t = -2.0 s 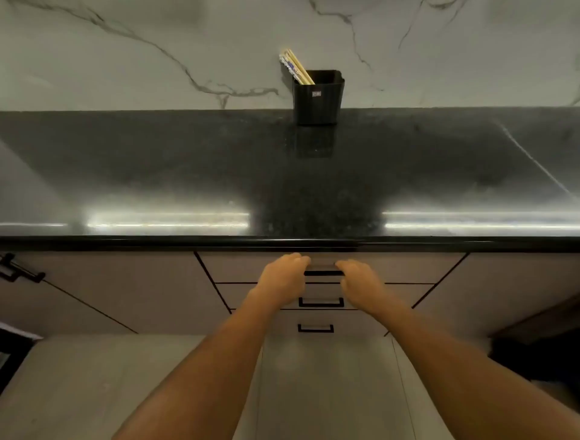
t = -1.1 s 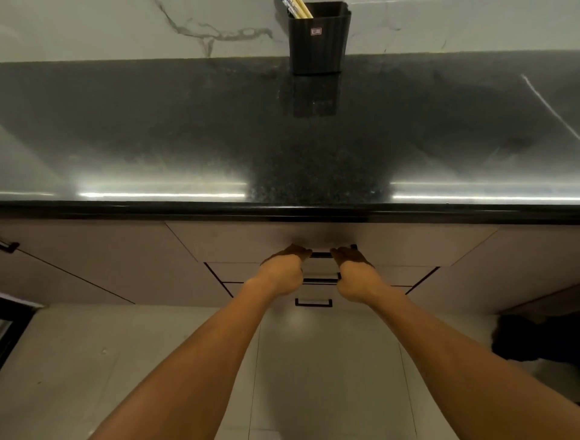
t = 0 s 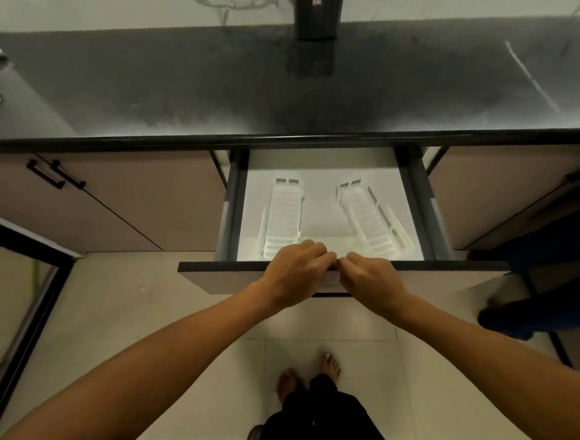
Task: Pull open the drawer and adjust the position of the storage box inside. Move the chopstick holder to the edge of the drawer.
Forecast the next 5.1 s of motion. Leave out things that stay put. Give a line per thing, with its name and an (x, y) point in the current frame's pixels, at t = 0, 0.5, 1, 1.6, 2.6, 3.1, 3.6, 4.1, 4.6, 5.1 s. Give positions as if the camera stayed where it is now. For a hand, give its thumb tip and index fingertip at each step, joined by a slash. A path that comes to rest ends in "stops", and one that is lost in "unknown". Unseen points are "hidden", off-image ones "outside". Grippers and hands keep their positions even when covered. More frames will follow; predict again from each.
top kitchen drawer: (326, 227) (328, 255) stops
white slotted storage box: (283, 218) (283, 218) (283, 218) (283, 256) (300, 262) (302, 270) (300, 238) stops
white slotted storage box: (372, 220) (372, 220) (372, 220) (377, 259) (345, 260) (346, 268) (344, 237) stops
left hand: (322, 267)/(320, 268) (313, 314)/(315, 318) (298, 278)/(300, 273) (263, 263)/(257, 253) (283, 274)/(277, 263) (283, 277)/(279, 269) (267, 181)/(263, 193) outside outside outside
right hand: (341, 271)/(343, 273) (351, 315)/(349, 316) (358, 290)/(356, 287) (405, 265)/(402, 264) (369, 273)/(368, 273) (365, 276)/(370, 281) (379, 183)/(390, 189) outside outside outside

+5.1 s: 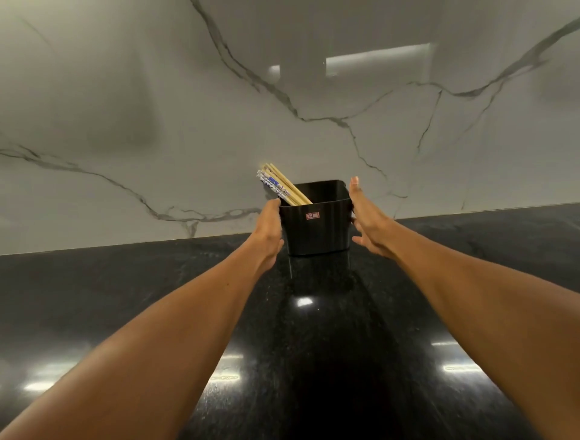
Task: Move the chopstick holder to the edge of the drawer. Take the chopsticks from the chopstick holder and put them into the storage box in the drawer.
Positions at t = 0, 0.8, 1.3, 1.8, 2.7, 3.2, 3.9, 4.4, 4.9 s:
black chopstick holder: (315, 219) (344, 357) outside hidden hidden hidden hidden hidden hidden
left hand: (279, 202)/(299, 202) (258, 389)/(317, 366) unknown
right hand: (352, 177)/(348, 189) (450, 315)/(412, 300) unknown

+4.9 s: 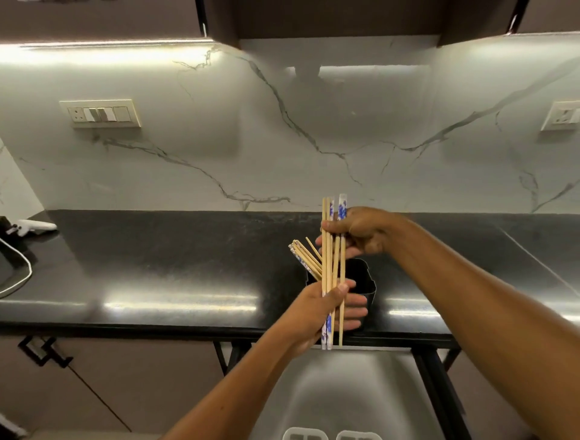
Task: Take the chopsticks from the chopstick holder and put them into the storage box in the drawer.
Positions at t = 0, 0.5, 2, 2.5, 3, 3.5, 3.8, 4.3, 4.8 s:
bunch of wooden chopsticks with blue ends: (333, 270) (326, 288) (310, 274) (310, 278) (275, 269) (283, 259) (281, 268) (302, 280) (302, 283)
left hand: (342, 283)/(355, 287) (339, 302)/(353, 312) (325, 288)/(334, 285) (322, 298)/(332, 296) (294, 276)/(305, 275) (299, 277)/(310, 274) (298, 285)/(308, 286) (310, 300)/(320, 304) (310, 303)/(318, 306)
right hand: (324, 226)/(321, 235) (351, 222)/(346, 206) (327, 274)/(327, 280) (321, 219)/(321, 223) (349, 213)/(348, 211) (302, 294)/(302, 294) (301, 303)/(302, 310) (301, 232)/(296, 231) (306, 224)/(315, 211)

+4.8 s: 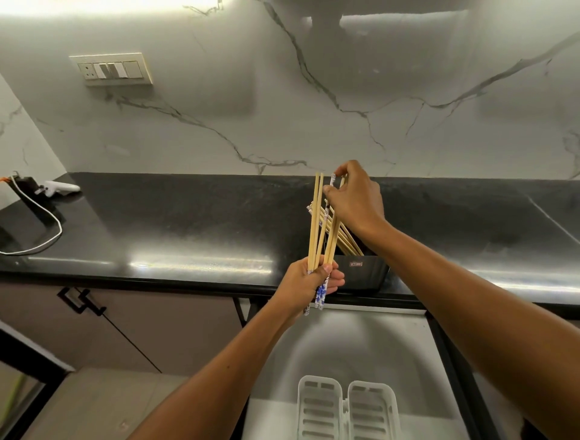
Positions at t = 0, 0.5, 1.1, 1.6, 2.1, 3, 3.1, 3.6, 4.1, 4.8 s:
bunch of wooden chopsticks with blue ends: (322, 242) (320, 246) (290, 222) (291, 216) (302, 222) (289, 234) (288, 237) (292, 246) (368, 434) outside
left hand: (329, 262)/(337, 265) (324, 270)/(334, 274) (308, 234)/(318, 234) (300, 231)/(309, 227) (317, 244)/(320, 248) (287, 256)/(290, 253) (288, 262)/(291, 260) (294, 285)/(296, 281) outside outside
right hand: (327, 181)/(338, 168) (330, 183)/(329, 189) (354, 218)/(349, 216) (310, 260)/(309, 266) (290, 197)/(287, 200) (283, 223)/(276, 226) (282, 228)/(276, 233) (286, 245)/(281, 251) (357, 408)/(350, 416) outside

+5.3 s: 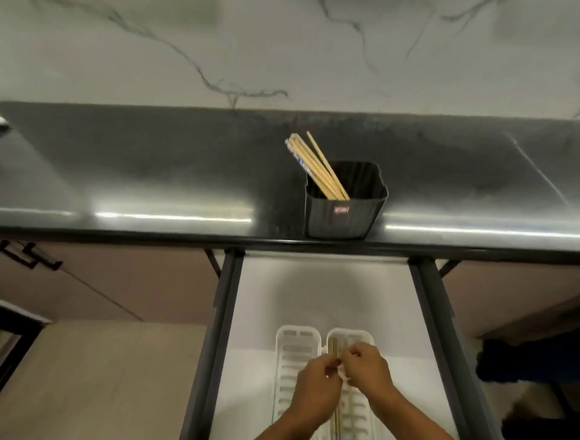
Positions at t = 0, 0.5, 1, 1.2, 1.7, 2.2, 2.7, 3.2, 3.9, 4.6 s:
bunch of wooden chopsticks with blue ends: hidden hidden (310, 157) (313, 159) (310, 159) (321, 161) (336, 103) (290, 178) (277, 194) (254, 170)
left hand: (334, 371)/(351, 363) (285, 174)/(290, 167) (298, 163)/(312, 152) (299, 161)/(314, 151) (299, 167)/(313, 154) (305, 160)/(311, 148) (327, 133)/(336, 140) (308, 195)/(313, 203) (292, 214)/(297, 226) (272, 176)/(290, 178)
right hand: (348, 355)/(343, 363) (335, 168)/(329, 169) (316, 176)/(317, 168) (315, 183)/(318, 171) (318, 179)/(322, 168) (327, 171)/(325, 167) (324, 81)/(324, 85) (290, 130)/(284, 137) (316, 41)/(316, 42) (281, 191)/(277, 184)

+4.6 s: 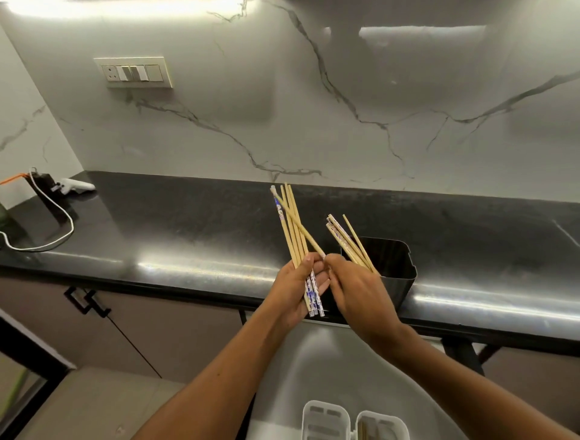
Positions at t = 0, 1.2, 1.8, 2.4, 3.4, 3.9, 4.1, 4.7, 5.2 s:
bunch of wooden chopsticks with blue ends: (299, 250) (310, 262) (298, 248) (306, 249) (311, 247) (312, 249) (307, 282) outside outside
left hand: (313, 255)/(328, 257) (314, 281)/(322, 284) (308, 260)/(317, 263) (310, 263)/(320, 266) (308, 265)/(313, 264) (307, 275)/(307, 281) (302, 320)/(308, 320) outside outside
right hand: (322, 271)/(318, 263) (317, 210)/(311, 198) (308, 271)/(308, 280) (309, 247)/(317, 231) (308, 237)/(301, 235) (305, 249)/(299, 252) (298, 287)/(294, 291) outside outside

